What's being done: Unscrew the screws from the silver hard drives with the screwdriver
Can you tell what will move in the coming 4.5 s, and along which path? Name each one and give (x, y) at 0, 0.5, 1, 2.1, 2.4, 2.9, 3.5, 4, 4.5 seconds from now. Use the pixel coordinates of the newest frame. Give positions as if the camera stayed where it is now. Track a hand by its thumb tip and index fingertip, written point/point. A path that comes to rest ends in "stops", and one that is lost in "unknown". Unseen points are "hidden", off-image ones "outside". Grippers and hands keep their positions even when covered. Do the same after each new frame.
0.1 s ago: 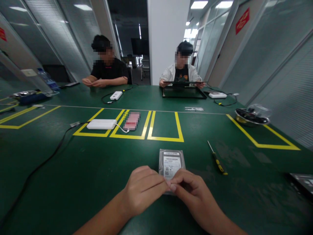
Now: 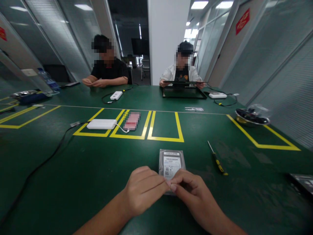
left hand: (165, 188)/(171, 185) (163, 178)/(167, 176) (160, 180)/(165, 183) (164, 181)/(167, 181) (163, 180)/(166, 183) (162, 174)/(165, 175) (163, 171)/(165, 175) (163, 171)/(163, 175) (163, 184)/(162, 186)
right hand: (171, 184)/(171, 192) (175, 190)/(163, 177) (172, 191)/(168, 185) (172, 187)/(168, 183) (172, 187)/(169, 182) (171, 187)/(170, 181) (172, 188)/(171, 181) stops

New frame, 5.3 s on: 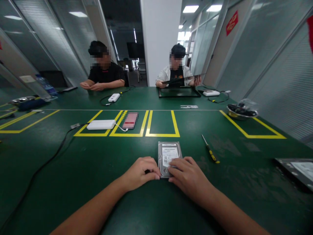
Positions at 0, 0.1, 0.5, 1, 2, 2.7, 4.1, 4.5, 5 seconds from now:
black and yellow screwdriver: (210, 151) (210, 151) (210, 151) (210, 151) (209, 151) (220, 136) (165, 154) (164, 154) (163, 157)
right hand: (170, 178)/(168, 171) (171, 178)/(168, 170) (171, 178)/(168, 171) (173, 177)/(169, 171) (213, 157)/(213, 152) (226, 132)/(226, 129) (166, 156)/(163, 144) (166, 157)/(163, 144) (163, 161)/(161, 150)

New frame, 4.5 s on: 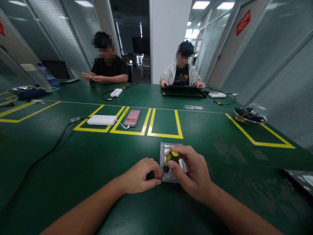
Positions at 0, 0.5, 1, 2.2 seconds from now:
black and yellow screwdriver: (170, 159) (169, 162) (167, 163) (166, 167)
right hand: (172, 163)/(170, 149) (169, 168)/(168, 156) (171, 168)/(165, 156) (169, 174)/(163, 162)

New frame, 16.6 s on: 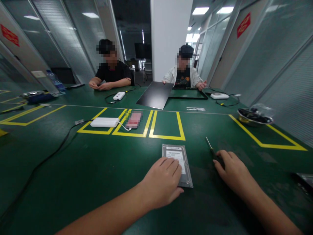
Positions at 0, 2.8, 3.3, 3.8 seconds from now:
left hand: (184, 191)/(182, 169) (183, 190)/(182, 168) (185, 193)/(182, 169) (188, 174)/(187, 163)

